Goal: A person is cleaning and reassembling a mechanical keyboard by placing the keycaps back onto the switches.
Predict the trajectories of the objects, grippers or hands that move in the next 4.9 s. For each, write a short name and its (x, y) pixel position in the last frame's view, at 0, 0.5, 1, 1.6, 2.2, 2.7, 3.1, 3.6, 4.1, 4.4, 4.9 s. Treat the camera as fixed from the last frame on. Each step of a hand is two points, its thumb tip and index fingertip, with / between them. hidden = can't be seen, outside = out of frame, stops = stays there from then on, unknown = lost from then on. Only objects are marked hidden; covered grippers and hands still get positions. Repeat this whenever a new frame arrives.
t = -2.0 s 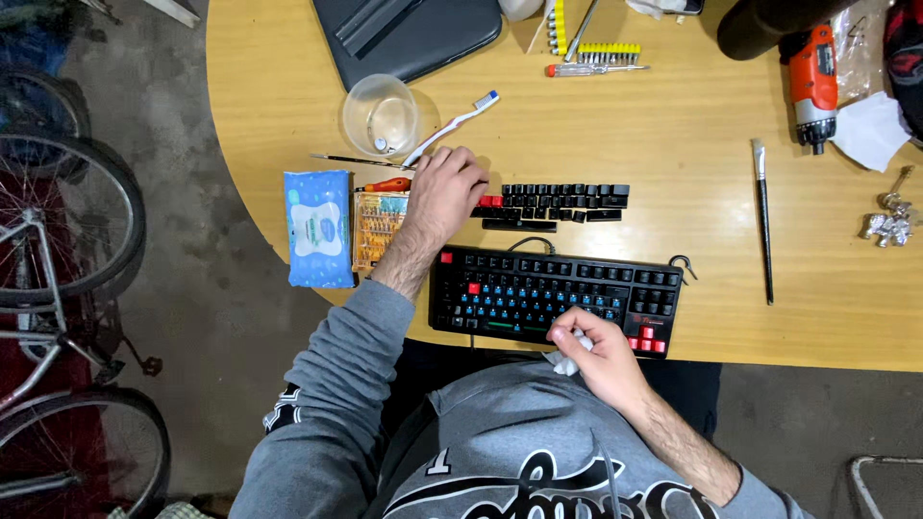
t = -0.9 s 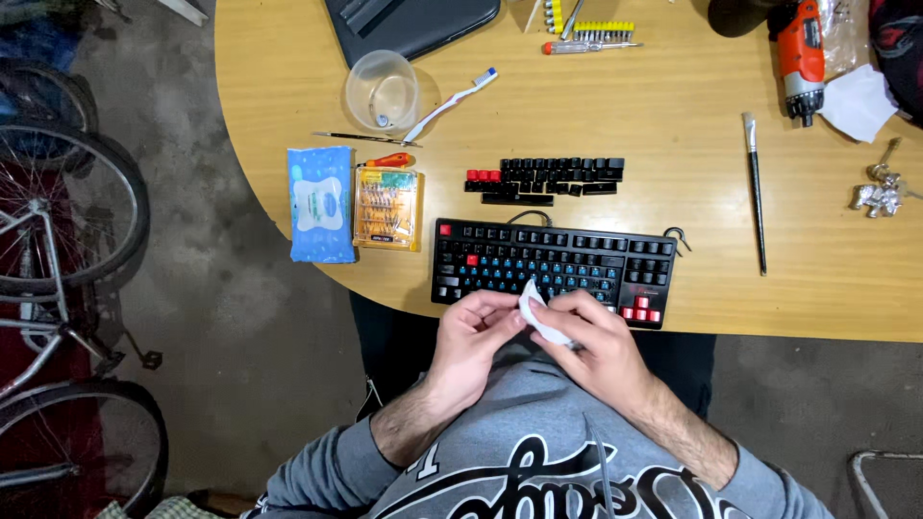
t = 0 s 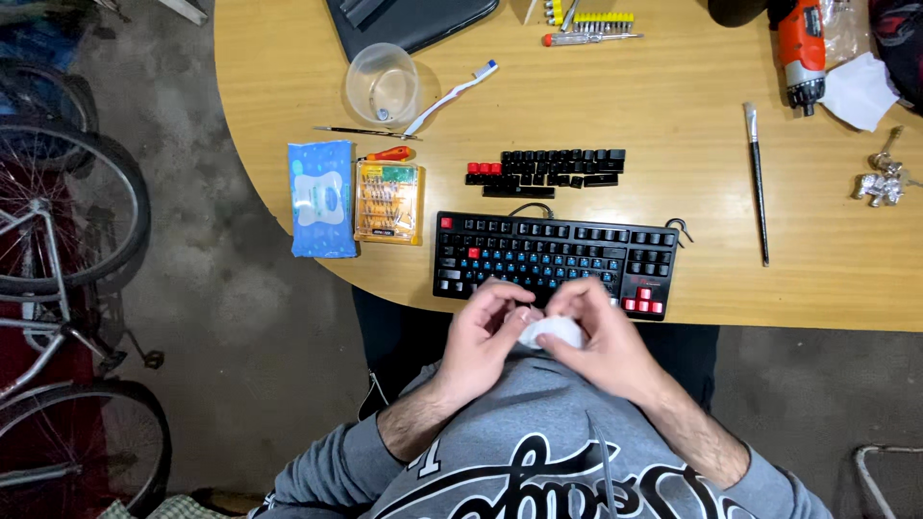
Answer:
white cleaning wipe: (551, 333) (552, 328) (592, 312) (538, 335) (558, 333) (536, 338) (550, 341) (539, 349) (555, 342) (538, 337) (539, 323)
black keycap: hidden (496, 306) (533, 322) (518, 310) (503, 298) (514, 306) (523, 312) (522, 313) (521, 313) (518, 314) (514, 317)
left hand: (530, 312)/(535, 300) (500, 308)/(504, 299) (538, 334)/(541, 304) (532, 327)/(517, 298) (509, 306)/(492, 292) (534, 328)/(522, 293) (526, 322)/(518, 301) (528, 323)/(531, 300) (525, 325)/(525, 297) (528, 325)/(524, 303) (525, 325)/(515, 304)
right hand: (543, 341)/(556, 305) (584, 308)/(582, 321) (617, 276)/(618, 269) (536, 339)/(521, 313) (539, 343)/(540, 328) (529, 332)/(518, 317) (538, 328)/(543, 329) (530, 344)/(520, 321) (551, 327)/(541, 312) (535, 332)/(525, 319) (529, 330)/(526, 319)

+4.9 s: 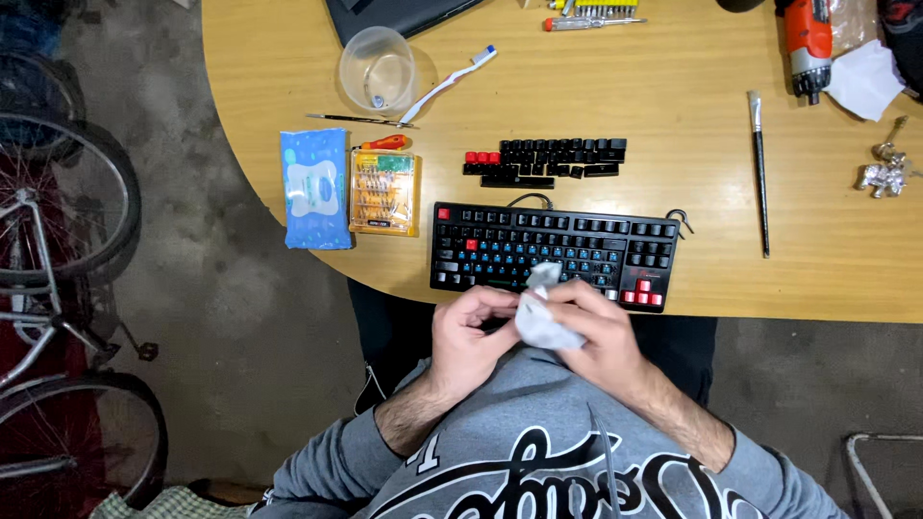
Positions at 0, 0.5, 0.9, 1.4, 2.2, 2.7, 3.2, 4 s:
left hand: (530, 319)/(519, 298) (529, 319)/(509, 314) (529, 321)/(522, 318) (488, 254)/(486, 254) (490, 251)/(489, 247) (490, 252)/(487, 240) (488, 250)/(492, 243) (485, 251)/(480, 241)
right hand: (534, 324)/(531, 313) (546, 314)/(562, 336) (523, 313)/(525, 326) (529, 309)/(522, 312) stops

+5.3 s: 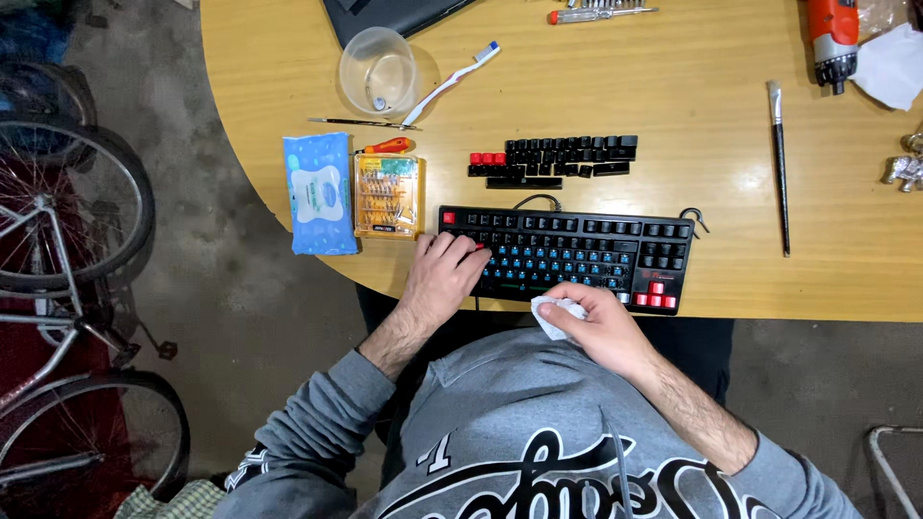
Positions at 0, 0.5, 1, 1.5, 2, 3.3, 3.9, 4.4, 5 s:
white cleaning wipe: (555, 316) (555, 317) (555, 302) (558, 308) (557, 294) (552, 285) (539, 296) (535, 339) (533, 347)
left hand: (486, 256)/(483, 254) (489, 266)/(482, 264) (545, 322)/(548, 278) (539, 306)/(537, 289) (510, 284)/(493, 281) (503, 139)/(502, 128) (546, 308)/(542, 288) (542, 340)/(539, 319) (547, 353)/(530, 306)
right hand: (542, 311)/(536, 315) (542, 311)/(536, 314) (548, 307)/(561, 294) (548, 309)/(551, 300) (555, 291)/(549, 269) (551, 290)/(547, 264) (548, 311)/(540, 287) (543, 347)/(533, 339) (540, 349)/(536, 342)

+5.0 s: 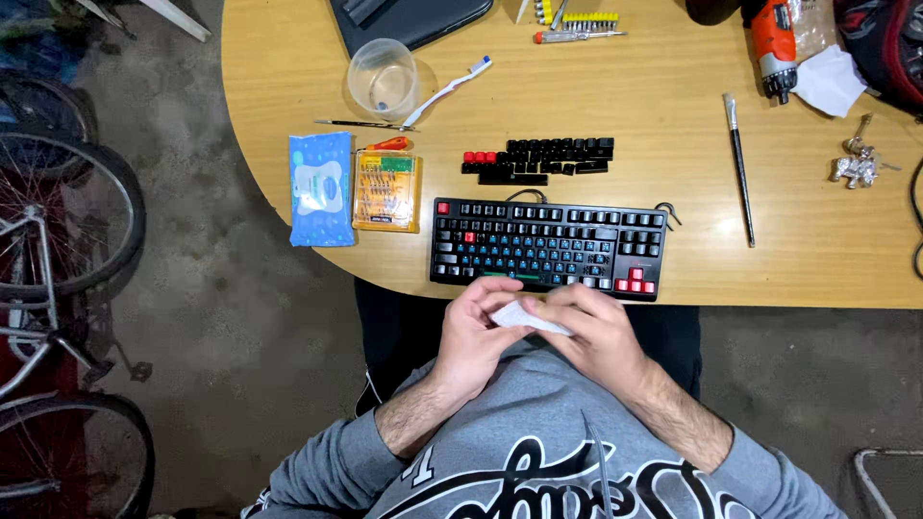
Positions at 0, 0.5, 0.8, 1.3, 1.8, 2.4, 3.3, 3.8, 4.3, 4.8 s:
white cleaning wipe: (525, 317) (557, 315) (523, 317) (539, 321) (569, 305) (563, 334) (562, 313) (566, 315) (561, 308) (563, 298)
left hand: (537, 328)/(521, 284) (530, 316)/(514, 295) (537, 325)/(527, 281) (536, 319)/(524, 291) (540, 318)/(534, 289) (524, 317)/(517, 290) (533, 336)/(524, 310) (535, 320)/(527, 310) (519, 307)/(519, 306) (497, 244)/(492, 244)
right hand: (531, 320)/(528, 310) (543, 314)/(548, 312) (526, 324)/(523, 301) (538, 319)/(543, 319) (570, 298)/(564, 286) (549, 333)/(549, 328) (545, 300)/(552, 288) (531, 326)/(533, 318) (529, 318)/(529, 311) (533, 303)/(527, 296)

